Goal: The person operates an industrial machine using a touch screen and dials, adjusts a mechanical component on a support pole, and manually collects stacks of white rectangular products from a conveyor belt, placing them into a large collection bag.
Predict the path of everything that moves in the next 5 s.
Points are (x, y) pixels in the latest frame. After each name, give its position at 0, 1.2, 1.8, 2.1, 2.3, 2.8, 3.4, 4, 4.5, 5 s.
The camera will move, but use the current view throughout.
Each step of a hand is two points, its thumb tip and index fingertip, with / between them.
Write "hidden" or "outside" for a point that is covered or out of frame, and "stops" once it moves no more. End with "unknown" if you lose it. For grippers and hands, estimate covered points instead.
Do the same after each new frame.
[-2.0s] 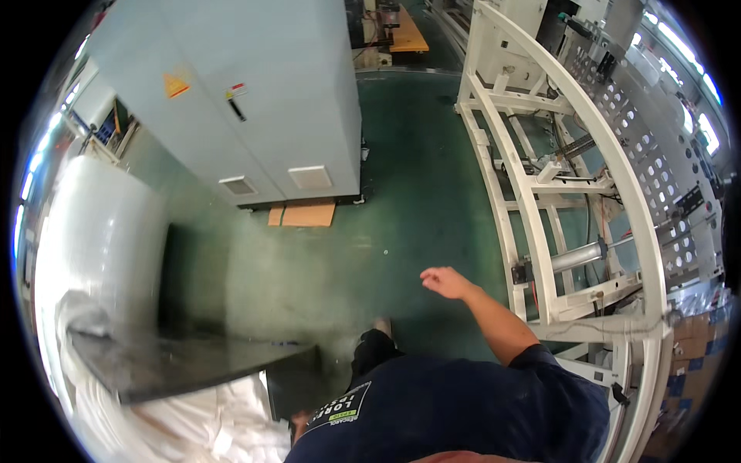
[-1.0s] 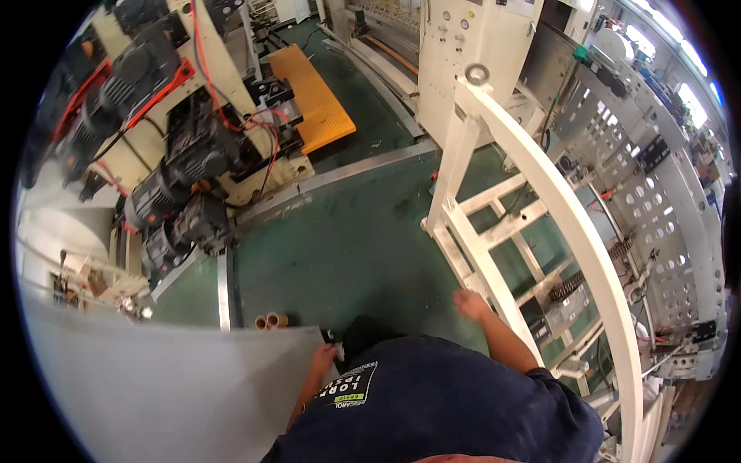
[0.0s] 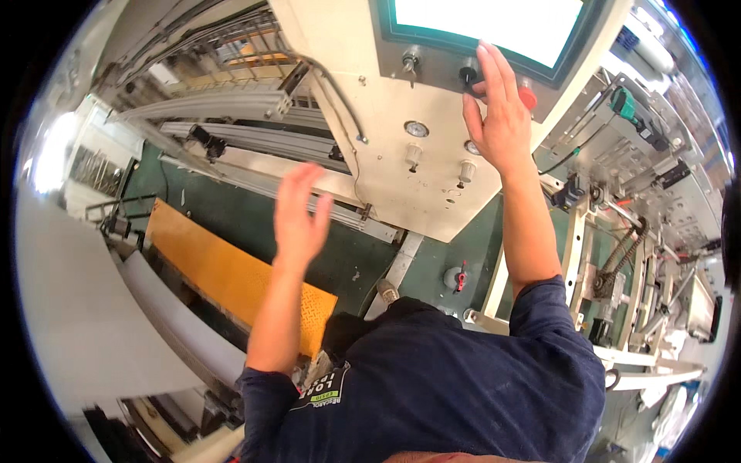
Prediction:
black rotary control knob: (469, 75) (514, 98) (513, 99) (522, 104) (530, 107) (511, 92) (491, 83) (471, 68) (501, 90) (514, 96)
left hand: (326, 195)/(320, 170) (304, 110)/(302, 93) (301, 106)/(299, 92) (308, 109)/(304, 90) (307, 106)/(306, 90) (308, 103)/(306, 93) (297, 109)/(299, 93) (293, 107)/(296, 91) (299, 105)/(297, 93) (298, 101)/(297, 94)
right hand: (472, 101)/(480, 50) (509, 95)/(519, 87) (518, 95)/(527, 91) (529, 100)/(536, 96) (533, 103)/(541, 100) (509, 87)/(514, 88) (490, 84)/(498, 80) (484, 78)/(485, 46) (505, 89)/(516, 90) (521, 96)/(529, 90)

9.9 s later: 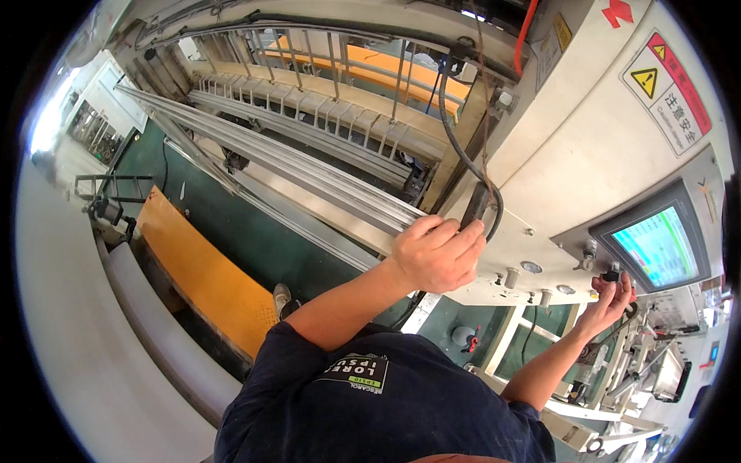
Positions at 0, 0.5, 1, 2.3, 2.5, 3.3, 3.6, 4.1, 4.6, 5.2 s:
left hand: (471, 252)/(476, 238) (473, 254)/(477, 239) (473, 255)/(477, 240) (458, 246)/(463, 228) (465, 247)/(467, 230) (469, 250)/(475, 236) stops
right hand: (612, 284)/(622, 271) (613, 285)/(623, 272) (612, 285)/(623, 273) (598, 267)/(613, 267) (599, 270)/(613, 268) (603, 276)/(618, 268) (605, 277)/(620, 270) (606, 277)/(622, 270) stops

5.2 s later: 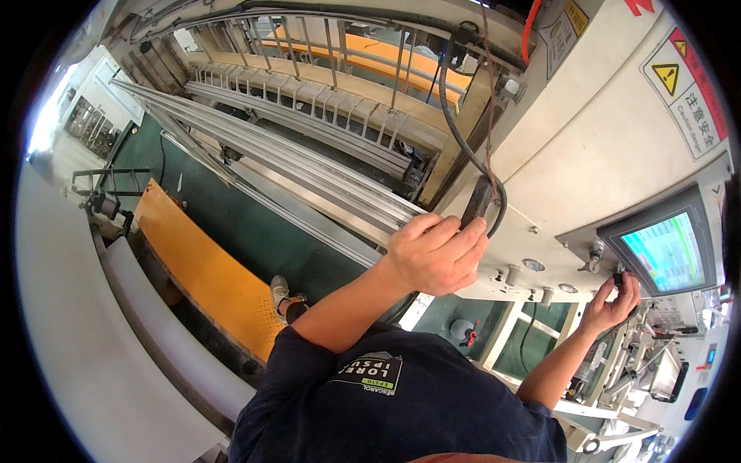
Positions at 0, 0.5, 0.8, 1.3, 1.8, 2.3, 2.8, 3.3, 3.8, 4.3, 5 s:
left hand: (472, 253)/(478, 237) (464, 248)/(467, 228) (463, 248)/(463, 226) (460, 248)/(463, 227) (452, 247)/(459, 229) (474, 250)/(480, 236) (406, 287)/(412, 257) (387, 380)/(382, 372) outside outside outside
right hand: (617, 279)/(626, 272) (629, 288)/(645, 278) (665, 278)/(686, 272) (652, 290)/(669, 283) (646, 293)/(659, 284) (520, 280)/(526, 268) (406, 237)/(409, 183) (418, 155)/(409, 117) (343, 357)/(340, 337) outside outside

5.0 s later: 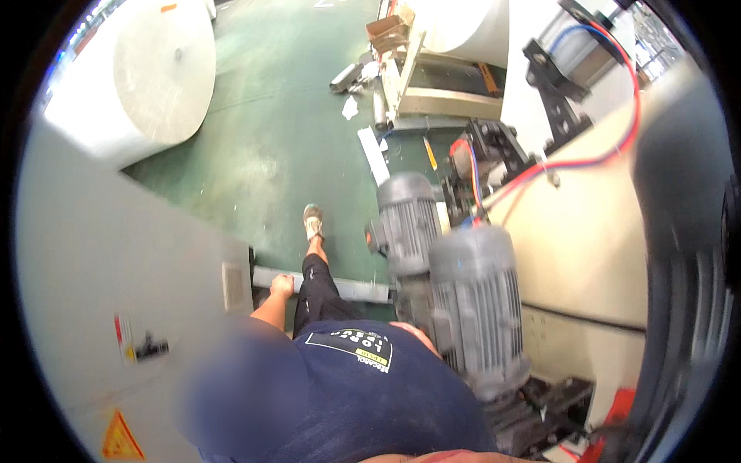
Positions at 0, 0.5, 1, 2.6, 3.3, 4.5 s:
left hand: (291, 276)/(288, 277) (340, 84)/(341, 89) (315, 7)/(314, 14) outside outside (349, 65)/(347, 69)
right hand: (407, 330)/(395, 327) (368, 109)/(361, 114) outside outside outside (328, 44)/(326, 50)

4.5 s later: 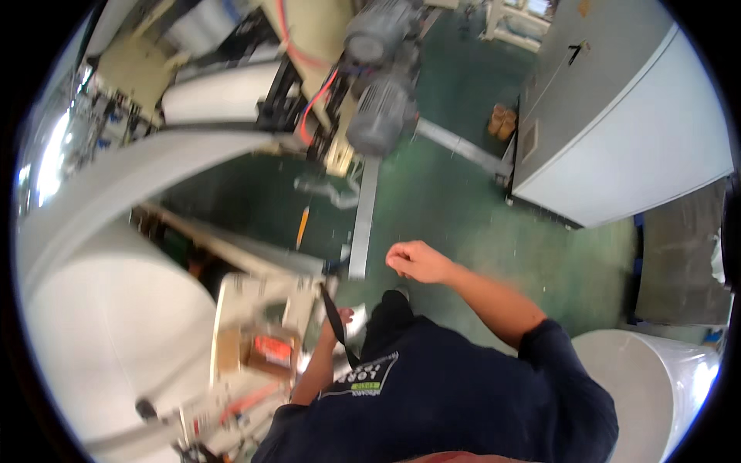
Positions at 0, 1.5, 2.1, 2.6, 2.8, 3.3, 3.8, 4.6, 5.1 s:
left hand: (347, 311)/(350, 312) outside outside outside outside outside stops
right hand: (389, 263)/(392, 266) outside outside outside outside outside stops

